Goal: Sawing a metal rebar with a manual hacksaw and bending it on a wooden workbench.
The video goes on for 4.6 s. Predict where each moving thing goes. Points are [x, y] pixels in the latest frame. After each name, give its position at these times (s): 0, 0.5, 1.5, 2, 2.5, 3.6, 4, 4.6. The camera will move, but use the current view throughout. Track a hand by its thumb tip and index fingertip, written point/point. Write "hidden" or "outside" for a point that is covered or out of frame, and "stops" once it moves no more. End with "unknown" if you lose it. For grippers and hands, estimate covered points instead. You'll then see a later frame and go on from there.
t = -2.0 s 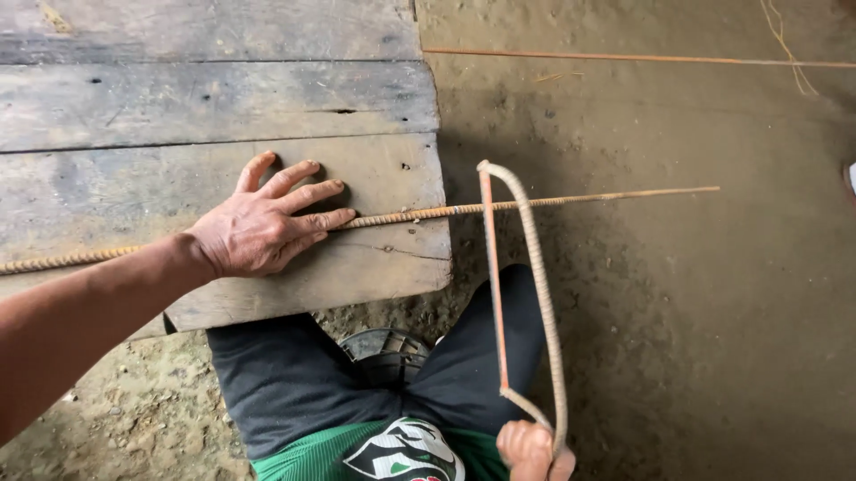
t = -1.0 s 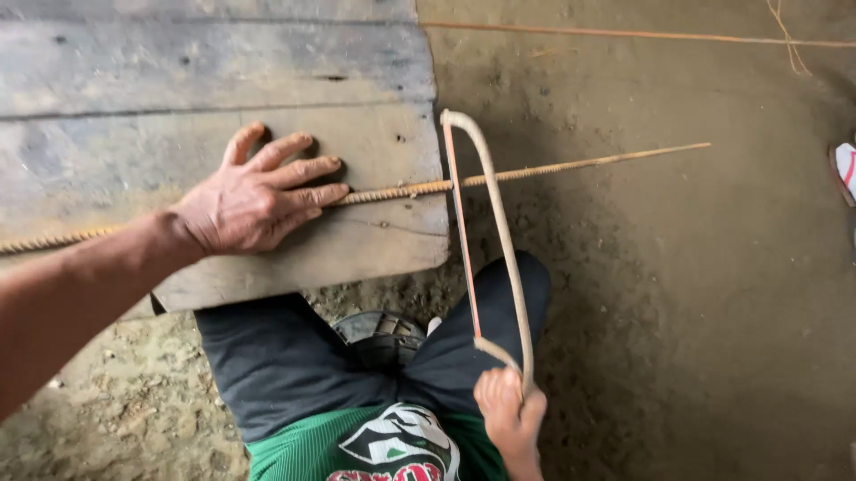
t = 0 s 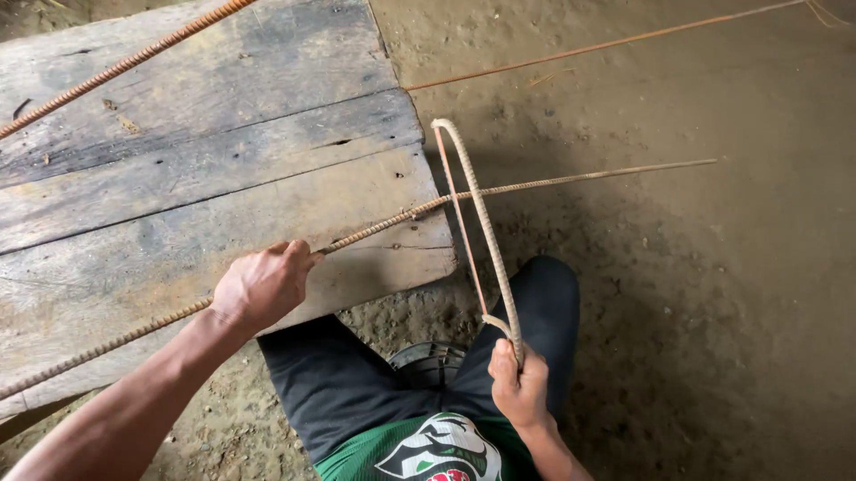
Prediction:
hacksaw with bent rebar frame: [491, 247] [503, 266] [495, 180] [485, 154] [490, 143] [486, 132] [547, 272] [545, 253]
long rusty rebar rod: [381, 226] [381, 223] [374, 216] [373, 224] [371, 219] [358, 223] stops
left hand: [310, 259]/[301, 260] [315, 249]/[302, 245] [323, 237]/[339, 205] [323, 240]/[341, 209] [327, 242]/[344, 209] [325, 242]/[341, 210] [321, 242]/[335, 212] [320, 241]/[333, 210]
right hand: [503, 346]/[501, 371] [518, 362]/[528, 395] [529, 303]/[515, 285] [497, 248]/[502, 276] [503, 256]/[487, 257] [509, 249]/[512, 275] [561, 420]/[565, 417] [559, 376]/[552, 376]

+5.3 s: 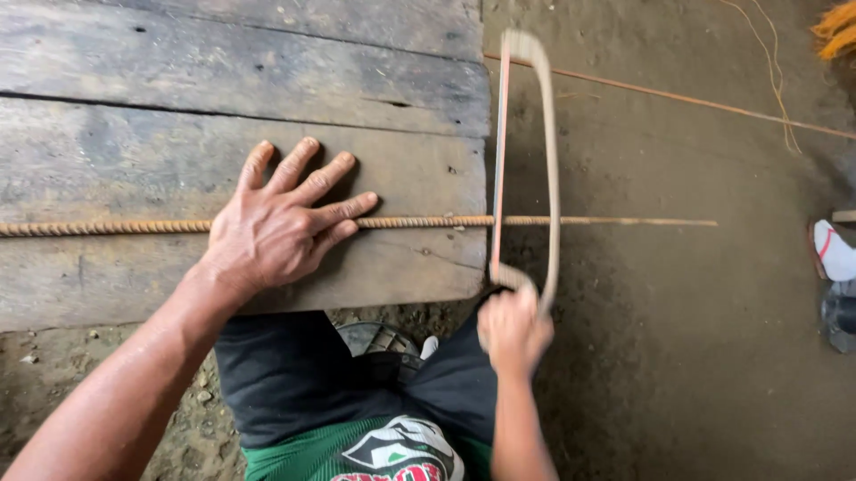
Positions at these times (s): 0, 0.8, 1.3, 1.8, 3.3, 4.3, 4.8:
hacksaw with bent rebar frame: [552, 180] [531, 252] [514, 206] [530, 182] [508, 259] [528, 181] [510, 265]
long rusty rebar rod: [401, 222] [433, 229] [434, 225] [437, 228] stops
left hand: [357, 230]/[376, 197] [364, 231]/[385, 199] [362, 237]/[381, 207] [361, 240]/[382, 209] stops
right hand: [528, 318]/[522, 339] [514, 372]/[510, 358] [503, 315]/[479, 332] [515, 294]/[496, 304] [496, 379]/[479, 357] [518, 299]/[494, 282] [511, 380]/[506, 389]

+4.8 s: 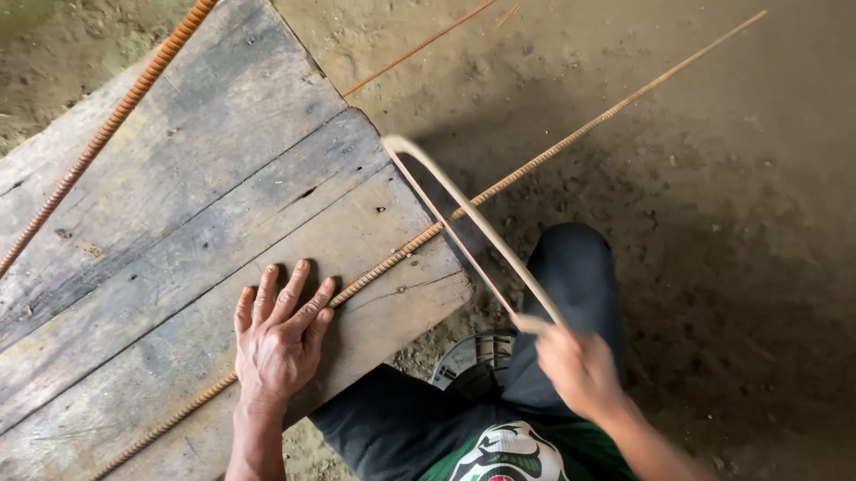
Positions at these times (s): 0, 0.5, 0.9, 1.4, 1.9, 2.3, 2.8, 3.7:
hacksaw with bent rebar frame: [490, 237] [533, 282] [478, 204] [442, 148] [436, 135] [562, 248] [553, 239] [434, 129]
long rusty rebar rod: [388, 263] [388, 260] [363, 276] stops
left hand: [325, 312]/[330, 282] [321, 313]/[323, 285] [315, 313]/[315, 285] stops
right hand: [554, 340]/[556, 351] [598, 386]/[605, 407] [535, 311]/[542, 347] [517, 263]/[519, 294] [502, 253]/[507, 289] [628, 382]/[622, 408] [623, 381]/[606, 407] [501, 233]/[497, 263]

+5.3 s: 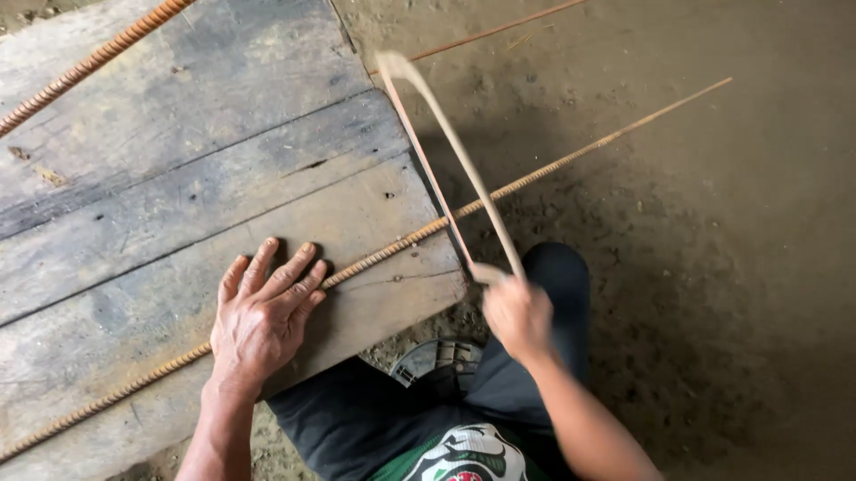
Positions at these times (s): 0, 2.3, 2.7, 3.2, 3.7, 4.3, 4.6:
hacksaw with bent rebar frame: [469, 171] [473, 156] [520, 238] [500, 200] [484, 168] [517, 214] [473, 145]
long rusty rebar rod: [388, 251] [379, 249] [369, 252] [363, 252] [368, 251] stops
right hand: [516, 297]/[493, 293] [531, 286]/[529, 310] [578, 371]/[571, 388] [556, 327]/[544, 355] [547, 290]/[531, 323] [568, 341]/[558, 359] [539, 274]/[534, 299]

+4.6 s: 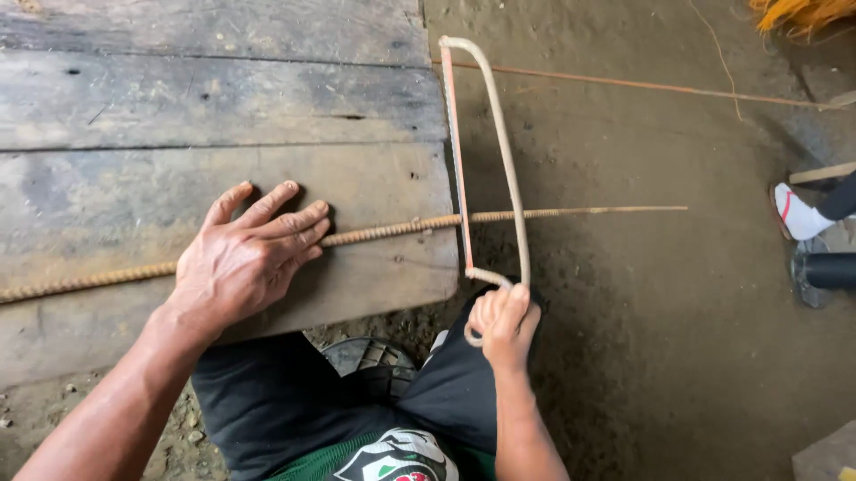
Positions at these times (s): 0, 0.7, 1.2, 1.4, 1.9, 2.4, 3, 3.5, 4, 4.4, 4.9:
hacksaw with bent rebar frame: [511, 174] [526, 121] [378, 97] [391, 119] stops
long rusty rebar rod: [388, 231] [407, 233] [405, 234] [409, 230] [411, 221] [426, 198] [466, 180] [758, 141] [822, 338] outside outside
left hand: [317, 248]/[332, 222] [328, 254]/[328, 224] [315, 262]/[301, 233] [263, 271]/[236, 244] [124, 268]/[68, 277] [141, 200]/[61, 207] [172, 195]/[90, 218] [382, 85]/[323, 142] outside outside/[780, 204] outside
right hand: [522, 309]/[508, 330] [557, 246]/[554, 273] [461, 147]/[468, 158] [564, 181]/[561, 176] [574, 253]/[602, 259] [591, 260]/[610, 267] [623, 289]/[641, 309] [642, 258]/[624, 285] outside outside outside

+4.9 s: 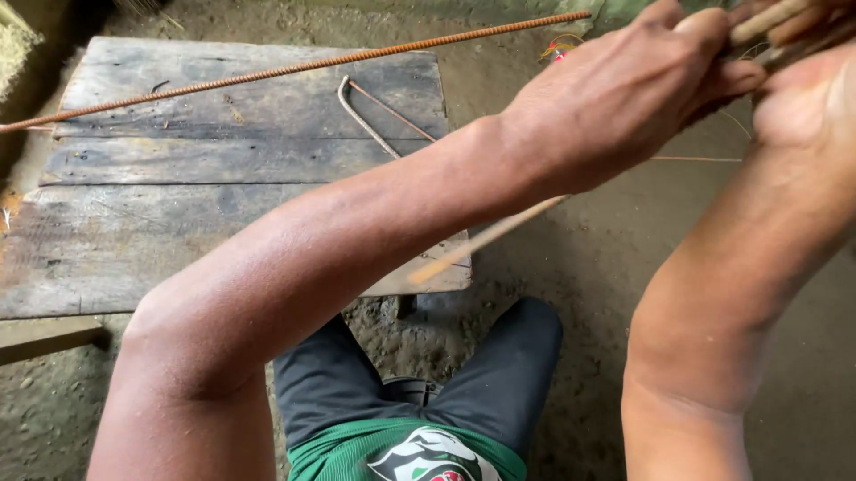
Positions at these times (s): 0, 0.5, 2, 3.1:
long rusty rebar rod: [749, 33] [622, 161] [426, 270] [389, 281]
left hand: [750, 85]/[709, 62] [536, 218]/[500, 222] [390, 280]/[357, 276] [382, 293]/[336, 275]
right hand: outside/[825, 13] [783, 82]/[727, 101] [615, 255]/[656, 259] [616, 305]/[599, 296]

